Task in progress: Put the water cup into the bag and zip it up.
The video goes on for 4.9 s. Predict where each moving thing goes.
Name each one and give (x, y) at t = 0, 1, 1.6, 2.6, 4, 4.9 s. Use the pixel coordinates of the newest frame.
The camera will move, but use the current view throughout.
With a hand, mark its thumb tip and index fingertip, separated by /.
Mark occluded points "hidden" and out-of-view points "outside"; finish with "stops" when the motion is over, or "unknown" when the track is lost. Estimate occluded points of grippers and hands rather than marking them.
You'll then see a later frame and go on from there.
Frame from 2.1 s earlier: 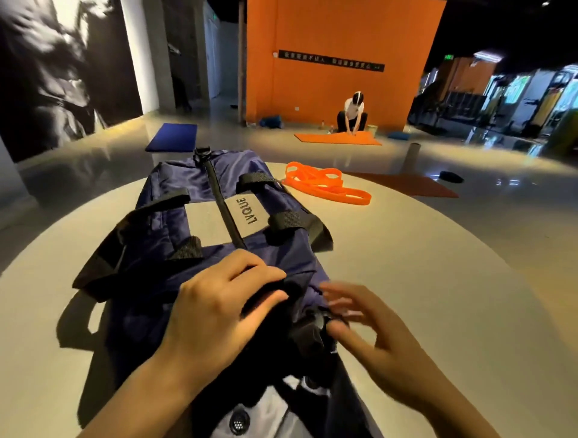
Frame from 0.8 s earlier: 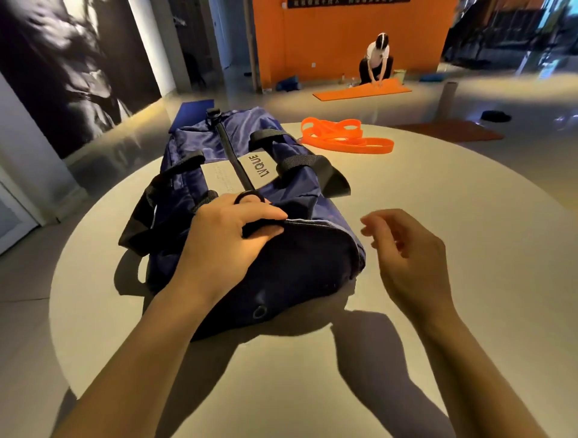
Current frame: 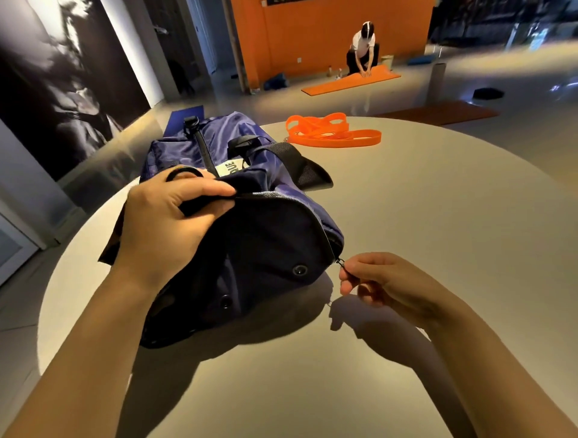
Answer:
navy blue duffel bag: (237, 221) (218, 225) (203, 223) (209, 229) (206, 229) (212, 218)
left hand: (229, 199)/(233, 181) (255, 239)/(243, 178) (288, 229)/(290, 209) (232, 259)/(231, 251) (185, 317)/(174, 302) (201, 354)/(198, 352)
right hand: (343, 260)/(334, 280) (301, 202)/(302, 237) (277, 224)/(288, 242) (288, 243)/(286, 233) (224, 291)/(206, 275) (203, 243)/(201, 240)

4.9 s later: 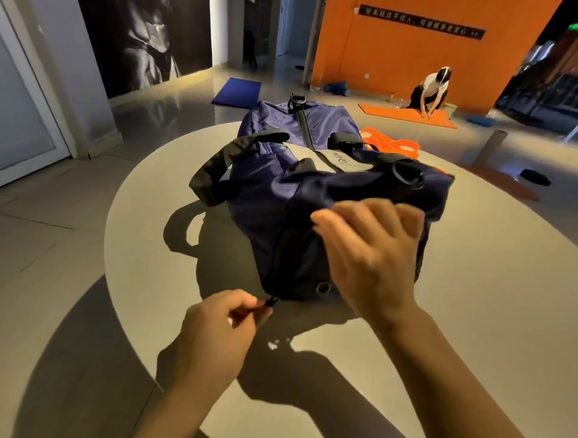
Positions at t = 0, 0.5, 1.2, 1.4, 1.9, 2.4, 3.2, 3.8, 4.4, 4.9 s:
navy blue duffel bag: (321, 194) (341, 200) (375, 235) (375, 235) (375, 235) (368, 213) (353, 220) (357, 203) (500, 215) (540, 215)
left hand: (266, 312)/(267, 309) (286, 290)/(278, 278) (364, 355)/(369, 302) (342, 405)/(339, 345) (299, 207)/(303, 199) (285, 157)/(276, 149) (347, 103)/(351, 101) (322, 120)/(316, 124) (487, 118)/(485, 122) outside
right hand: (327, 214)/(323, 211) (393, 248)/(389, 240) (455, 371)/(446, 345) (450, 395)/(453, 362) (428, 268)/(452, 242) (426, 251)/(429, 257) (517, 170)/(511, 176) (483, 207)/(492, 206) outside outside

